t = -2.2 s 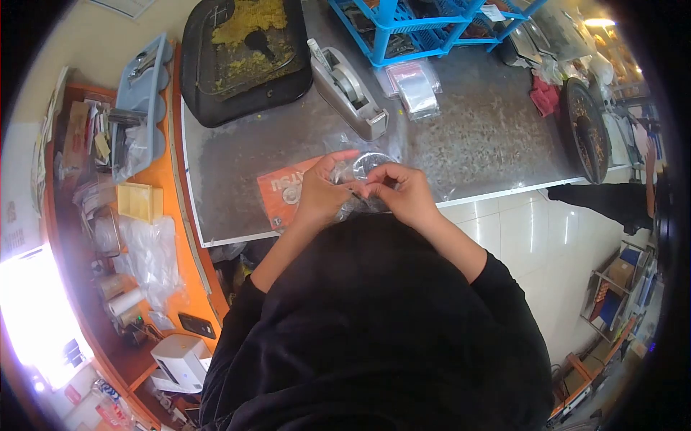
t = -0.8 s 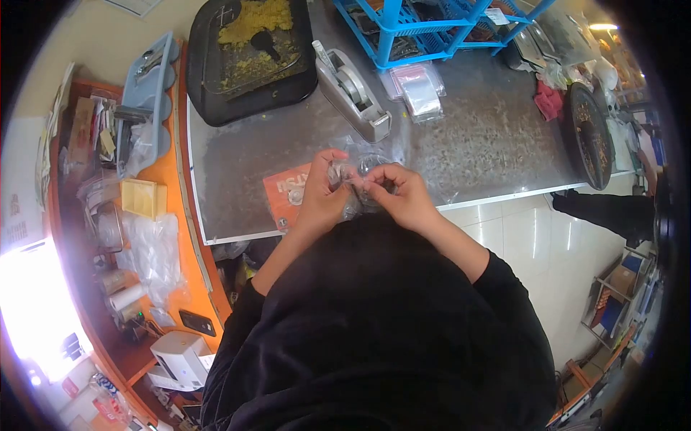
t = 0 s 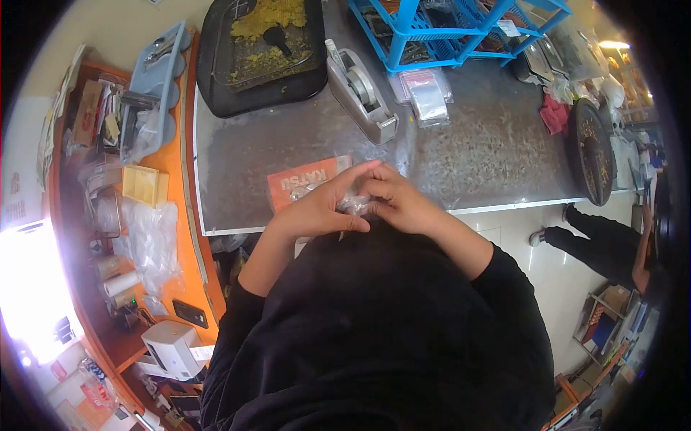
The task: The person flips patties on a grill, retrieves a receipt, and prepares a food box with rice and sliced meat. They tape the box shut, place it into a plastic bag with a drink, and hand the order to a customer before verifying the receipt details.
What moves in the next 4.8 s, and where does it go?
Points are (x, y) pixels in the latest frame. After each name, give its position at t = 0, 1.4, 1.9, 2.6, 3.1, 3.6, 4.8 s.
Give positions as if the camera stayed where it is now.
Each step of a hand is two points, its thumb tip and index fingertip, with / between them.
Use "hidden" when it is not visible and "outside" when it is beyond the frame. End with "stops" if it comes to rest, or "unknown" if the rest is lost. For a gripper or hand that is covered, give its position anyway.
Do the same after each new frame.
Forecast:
clear plastic bag with boxed meal and drink: (329, 194) (327, 193) (329, 192) (337, 202) (318, 214) (147, 299) (59, 316)
left hand: (368, 232)/(378, 163) (344, 201)/(331, 172) (343, 196)/(329, 170) (350, 195)/(356, 200) (346, 204)/(348, 192) (107, 285)/(130, 281) (33, 317)/(36, 311)
right hand: (373, 205)/(359, 190) (348, 178)/(349, 194) (354, 199)/(348, 194) (360, 198)/(358, 190) (347, 187)/(359, 191) (131, 266)/(137, 254) (28, 299)/(28, 297)

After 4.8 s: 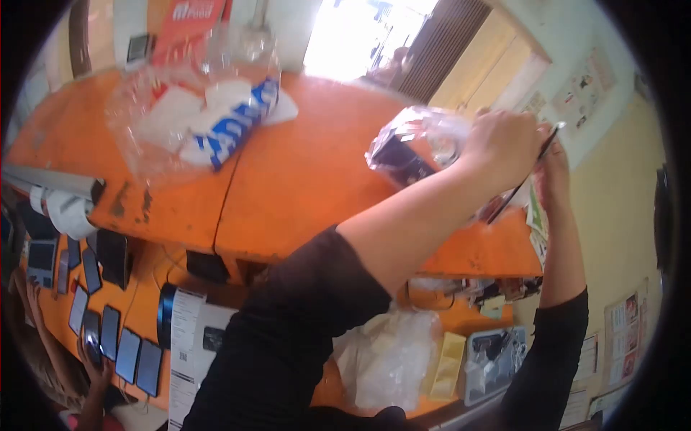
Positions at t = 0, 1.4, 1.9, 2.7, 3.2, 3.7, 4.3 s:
clear plastic bag with boxed meal and drink: (432, 151) (433, 160) (461, 168) (439, 131) (425, 119) (431, 119) (437, 124)
left hand: (539, 138)/(523, 143) (497, 117)/(485, 120) (407, 181)/(417, 116) (401, 140)/(389, 101) (393, 130)/(380, 94) (400, 137)/(390, 93) (400, 134)/(392, 108)
right hand: (538, 137)/(531, 132) (502, 107)/(493, 102) (515, 119)/(503, 124) (473, 72)/(463, 75) (446, 65)/(442, 62) (465, 74)/(458, 71) (462, 78)/(460, 76)

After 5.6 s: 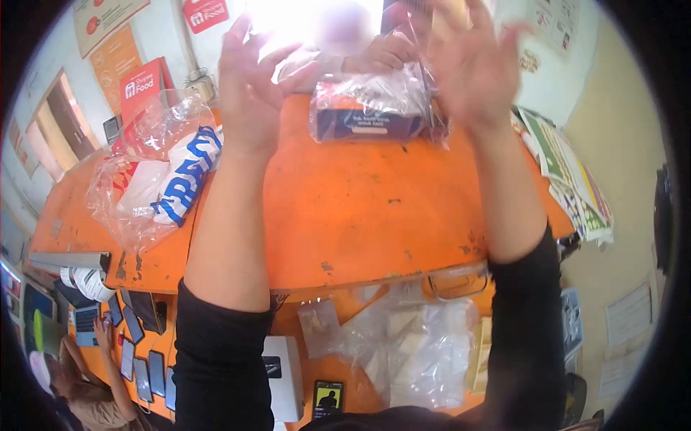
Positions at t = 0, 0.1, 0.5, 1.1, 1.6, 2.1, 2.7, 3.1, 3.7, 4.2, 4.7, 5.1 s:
left hand: (217, 38)/(257, 15) (198, 41)/(245, 17) (215, 48)/(254, 32) (230, 46)/(267, 39) (294, 53)/(303, 61) (291, 63)/(298, 66) (514, 278)/(505, 262) outside unknown
right hand: (437, 41)/(436, 12) (499, 59)/(391, 16) (338, 169)/(331, 89) (340, 159)/(332, 86) (329, 170)/(324, 94) (405, 208)/(393, 153) outside unknown

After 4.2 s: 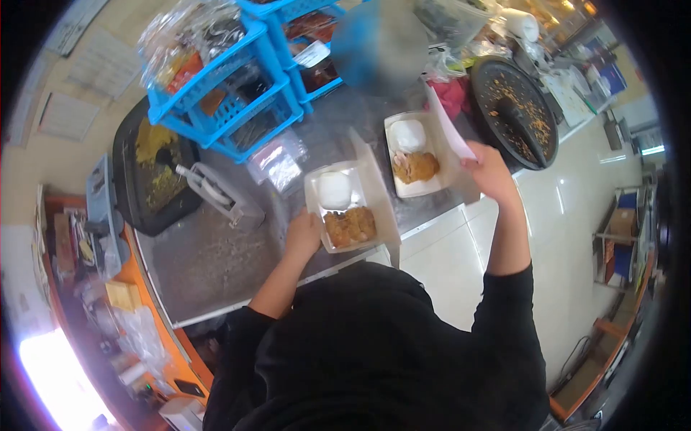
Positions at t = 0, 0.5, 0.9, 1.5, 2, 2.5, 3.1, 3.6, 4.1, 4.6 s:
open takeaway box with fried chicken: (345, 207) (312, 225) (287, 270) hidden hidden hidden hidden hidden hidden hidden
open takeaway box with rice and chicken: (421, 154) (390, 150) (373, 168) stops
white paper-wrapped rice portion: (335, 190) (315, 192) stops
left hand: (314, 215)/(312, 213) (297, 229)/(293, 219) (238, 326)/(241, 320) (206, 414)/(208, 411) (210, 418)/(204, 412) (218, 418)/(210, 413) stops
right hand: (465, 162)/(461, 151) (433, 167)/(425, 152) (239, 196)/(218, 176) (184, 403)/(185, 408) (197, 414)/(198, 417) (211, 417)/(208, 419) (208, 419)/(206, 422) (208, 414)/(206, 418) stops

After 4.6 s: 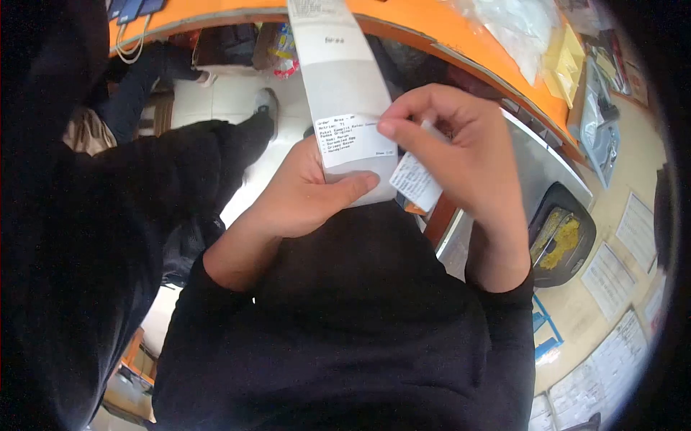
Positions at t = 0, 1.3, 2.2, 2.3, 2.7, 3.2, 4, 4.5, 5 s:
white paper-wrapped rice portion: (439, 330) (439, 330) (439, 330) (439, 330) (438, 334) (438, 327) (389, 364) hidden hidden
long strip of printed order labels: (345, 102) (316, 65) (316, 65) (316, 65) (316, 65) (316, 65) (316, 65) (316, 65) outside
small printed order sticker: (416, 181) (428, 386) (428, 390) (428, 390) (427, 391) (427, 391) (427, 391) hidden hidden
small printed order sticker: (354, 141) hidden (434, 379) (434, 380) (432, 383) (432, 383) (432, 383) (432, 383) hidden
left hand: (371, 183)/(384, 139) (416, 386)/(437, 371) (419, 376)/(432, 368) (418, 377)/(432, 369) (431, 360)/(450, 359) (431, 349)/(447, 347) (433, 383)/(452, 389) (462, 294)/(481, 280) (315, 1)/outside
right hand: (393, 131)/(391, 125) (422, 390)/(425, 391) (428, 390)/(434, 391) (429, 390)/(435, 389) (436, 400)/(446, 407) (419, 410)/(425, 422) (396, 374)/(395, 369) (436, 411)/(440, 409) (502, 300)/(506, 294)

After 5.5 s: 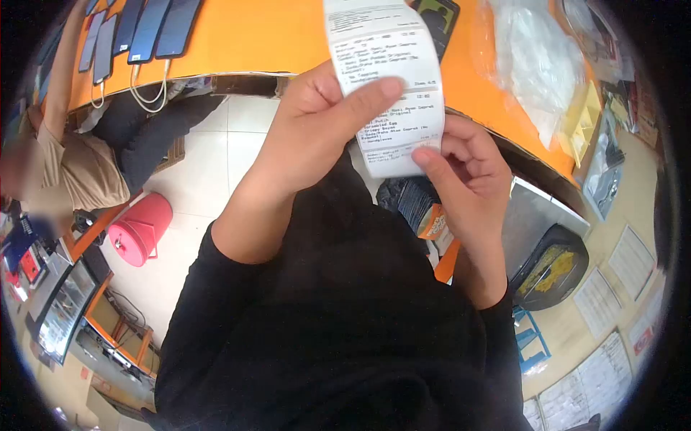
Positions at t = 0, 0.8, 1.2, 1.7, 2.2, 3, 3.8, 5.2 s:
long strip of printed order labels: (389, 92) (423, 133) (421, 131) (365, 110) (323, 23) stops
white name sticker reading Araa: hidden (420, 256) (422, 249) (420, 254) (410, 405) (293, 397) hidden outside
left hand: (390, 89)/(406, 69) (434, 124)/(455, 109) (444, 129)/(465, 140) (411, 102)/(432, 115) (394, 317)/(379, 299) (326, 377)/(334, 370) (291, 400)/(296, 396) (289, 413)/(292, 409)
right hand: (416, 154)/(430, 118) (439, 241)/(468, 201) (440, 250)/(465, 222) (428, 266)/(441, 270) (396, 413)/(407, 403) (290, 401)/(292, 394) outside (278, 428)/outside

